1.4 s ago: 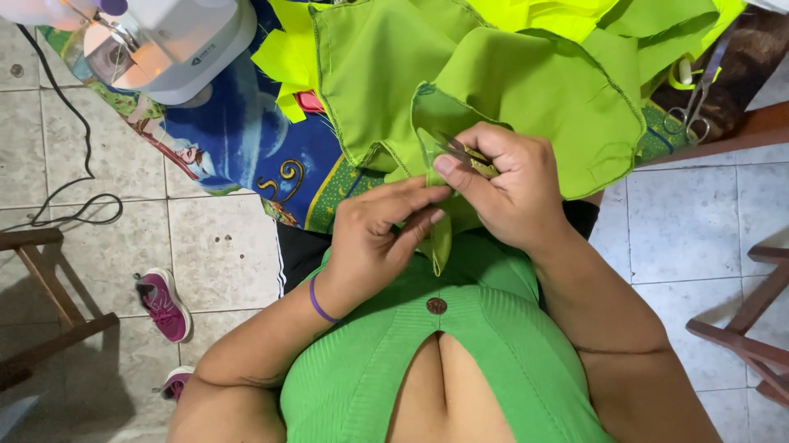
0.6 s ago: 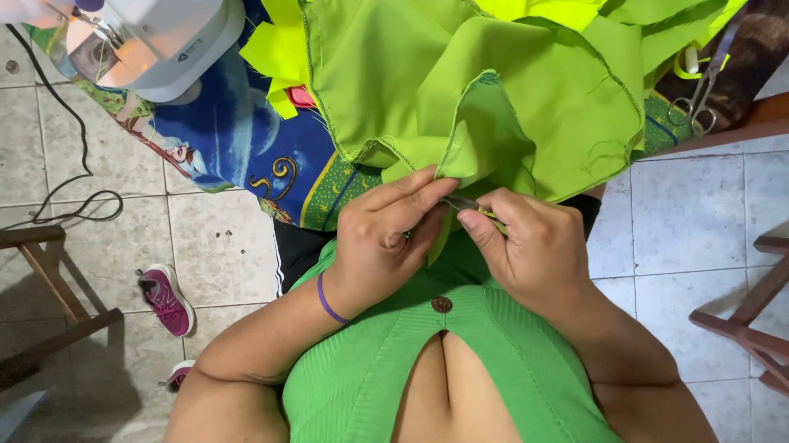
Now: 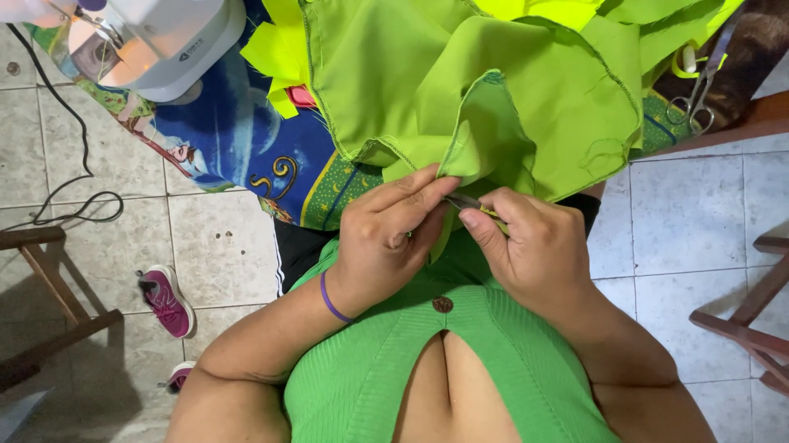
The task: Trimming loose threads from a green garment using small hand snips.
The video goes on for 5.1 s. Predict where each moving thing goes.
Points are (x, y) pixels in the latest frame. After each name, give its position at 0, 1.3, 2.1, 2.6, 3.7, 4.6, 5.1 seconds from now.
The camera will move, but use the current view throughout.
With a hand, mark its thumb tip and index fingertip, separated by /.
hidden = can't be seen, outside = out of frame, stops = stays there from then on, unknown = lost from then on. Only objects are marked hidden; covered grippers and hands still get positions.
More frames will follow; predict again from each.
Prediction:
small yellow thread snips: (477, 208) (481, 209) (528, 194) (595, 84) (470, 172) (457, 194) (455, 199)
left hand: (443, 201)/(457, 180) (444, 213)/(454, 167) (442, 235)/(444, 154) (401, 242)/(417, 210) (420, 196)/(424, 159) (433, 193)/(446, 166) (437, 198)/(450, 162)
right hand: (470, 213)/(483, 216) (476, 211)/(486, 220) (465, 212)/(519, 146) (546, 82)/(559, 82) (479, 175)/(475, 188) (472, 191)/(468, 205) (461, 198)/(468, 198)

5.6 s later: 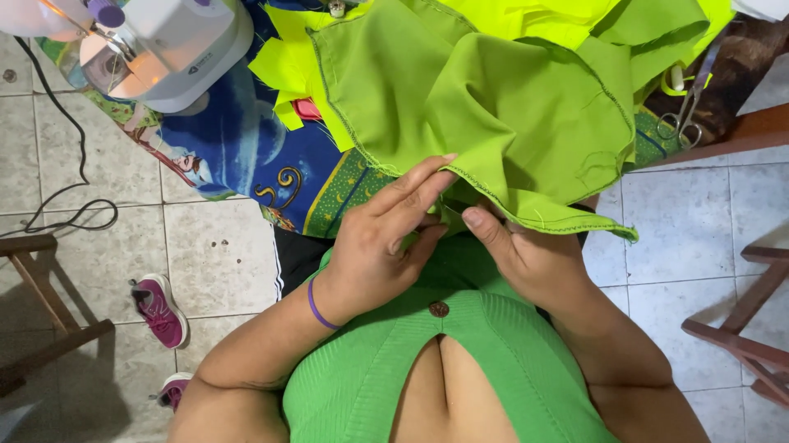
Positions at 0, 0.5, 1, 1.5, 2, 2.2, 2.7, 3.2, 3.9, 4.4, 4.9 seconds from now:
green fabric garment: (478, 117) (480, 123) (481, 128) (482, 125) (479, 123) (477, 122) (469, 129) (457, 125) (465, 115) stops
small yellow thread snips: (459, 213) (463, 218) (457, 219) (458, 217) (550, 194) (491, 147) (479, 60) (462, 65) (439, 205) stops
left hand: (442, 221)/(454, 169) (444, 228)/(458, 173) (444, 237)/(462, 177) (427, 235)/(460, 181) (421, 254)/(439, 173) (423, 262)/(446, 180) (404, 257)/(434, 209) (408, 204)/(417, 177) (423, 214)/(435, 170) (428, 217)/(444, 164) (425, 224)/(441, 161)
right hand: (463, 203)/(471, 181) (471, 209)/(474, 179) (462, 208)/(475, 168) (474, 214)/(473, 165) (490, 231)/(525, 166) (451, 177)/(457, 140) (453, 75)/(474, 83) (418, 86)/(462, 29) (458, 202)/(451, 220) (462, 201)/(461, 229) (459, 202)/(455, 228)

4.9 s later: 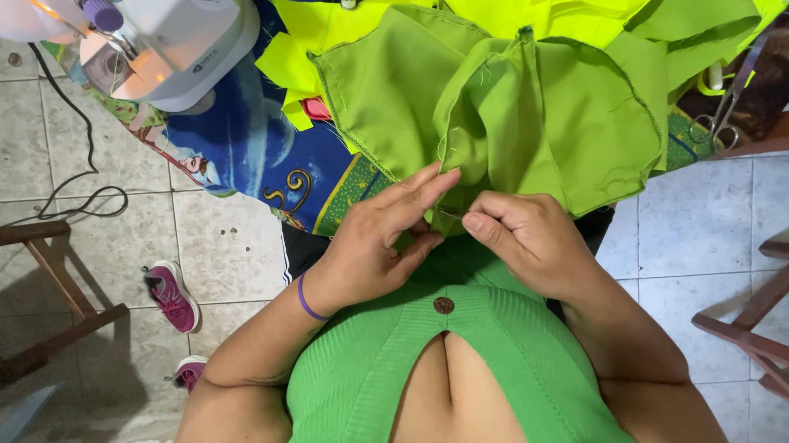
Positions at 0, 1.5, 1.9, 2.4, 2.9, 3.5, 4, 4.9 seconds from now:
green fabric garment: (487, 123) (492, 132) (494, 133) (492, 119) (479, 151) (468, 160) (485, 131) (491, 142)
small yellow thread snips: (455, 217) (457, 223) (460, 225) (490, 153) (501, 115) (478, 112) (471, 200) (452, 220)
left hand: (440, 234)/(459, 172) (433, 246)/(457, 172) (433, 251)/(456, 169) (433, 257)/(445, 166) (403, 248)/(410, 198) (425, 210)/(406, 200) (423, 214)/(434, 177) (434, 227)/(453, 191)
right hand: (476, 212)/(470, 237) (474, 221)/(473, 244) (477, 223)/(476, 245) (446, 173)/(459, 140) (467, 122)/(479, 132) (445, 118)/(456, 129) (475, 211)/(464, 205) (467, 207)/(470, 237)

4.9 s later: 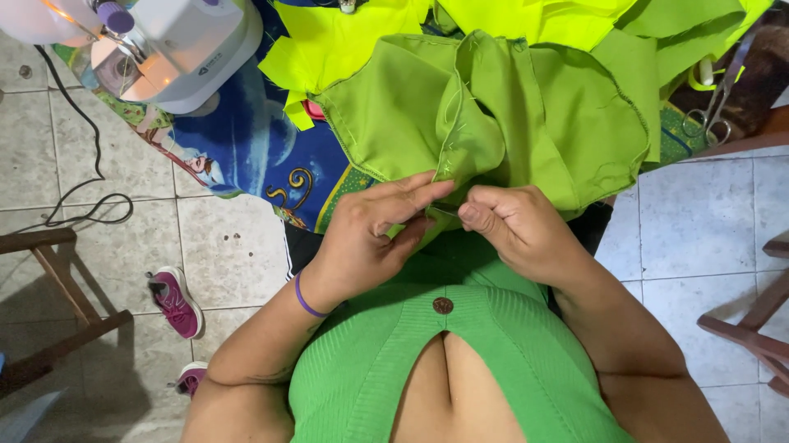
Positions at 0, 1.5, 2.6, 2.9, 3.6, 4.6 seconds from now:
left hand: (433, 220)/(451, 184) (433, 222)/(455, 185) (433, 224)/(457, 171) (436, 227)/(460, 173) (431, 227)/(458, 161) (431, 229)/(457, 155)

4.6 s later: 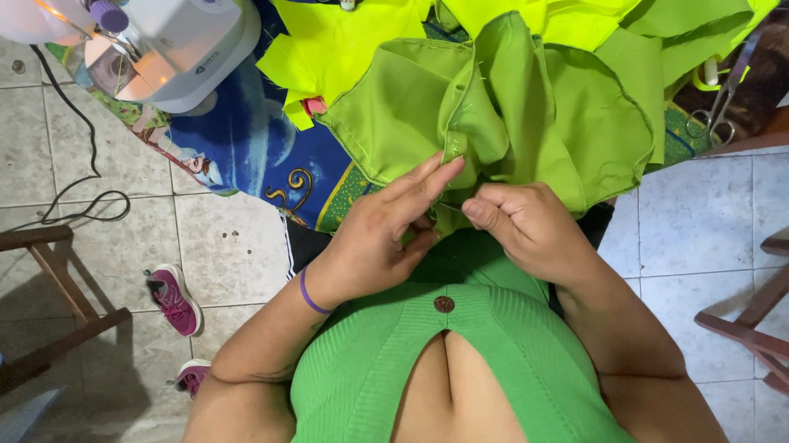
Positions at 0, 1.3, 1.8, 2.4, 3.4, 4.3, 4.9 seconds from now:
green fabric garment: (496, 133) (476, 156) (476, 167) (501, 133) stops
small yellow thread snips: (455, 208) (497, 116) (500, 123) (452, 201) (456, 203) (452, 197) (489, 203)
left hand: (432, 231)/(459, 157) (412, 236)/(425, 211) (431, 196)/(438, 171) (436, 209)/(447, 165) (433, 209)/(451, 152) (432, 219)/(455, 151) (426, 220)/(439, 139)
right hand: (472, 200)/(481, 231) (463, 114)/(477, 127) (464, 124)/(473, 128) (470, 192)/(470, 216) (474, 195)/(482, 224) (469, 188)/(495, 222) (455, 219)/(469, 210)

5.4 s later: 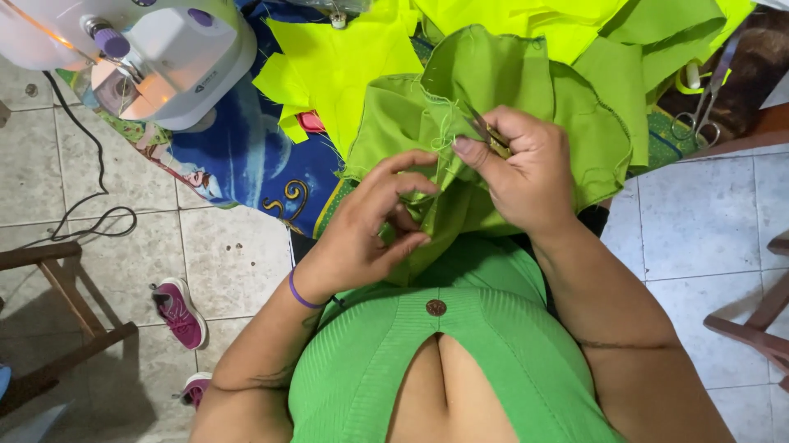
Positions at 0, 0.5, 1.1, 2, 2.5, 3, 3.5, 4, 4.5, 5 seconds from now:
green fabric garment: (475, 172) (473, 141) (494, 141) (495, 142) (499, 139) (501, 139) (500, 130) (484, 157) stops
small yellow thread snips: (489, 132) (506, 149) (452, 201) (452, 199) (455, 198) (450, 195) (499, 189) (539, 91) (523, 28) (499, 59)
left hand: (424, 235)/(437, 183) (425, 238)/(434, 170) (425, 234)/(444, 175) (429, 232)/(451, 175) (424, 232)/(447, 165) (426, 239)/(449, 164) (424, 243)/(444, 159) (412, 241)/(429, 194) (401, 243)/(410, 230) (424, 197)/(414, 186)
right hand: (454, 139)/(467, 146) (479, 169)/(501, 146) (465, 196)/(470, 218) (467, 194)/(473, 221) (468, 191)/(474, 221) (466, 190)/(473, 217) (459, 213)/(484, 168) (505, 73)/(504, 88) (498, 20)/(510, 47) (464, 57)/(481, 74)

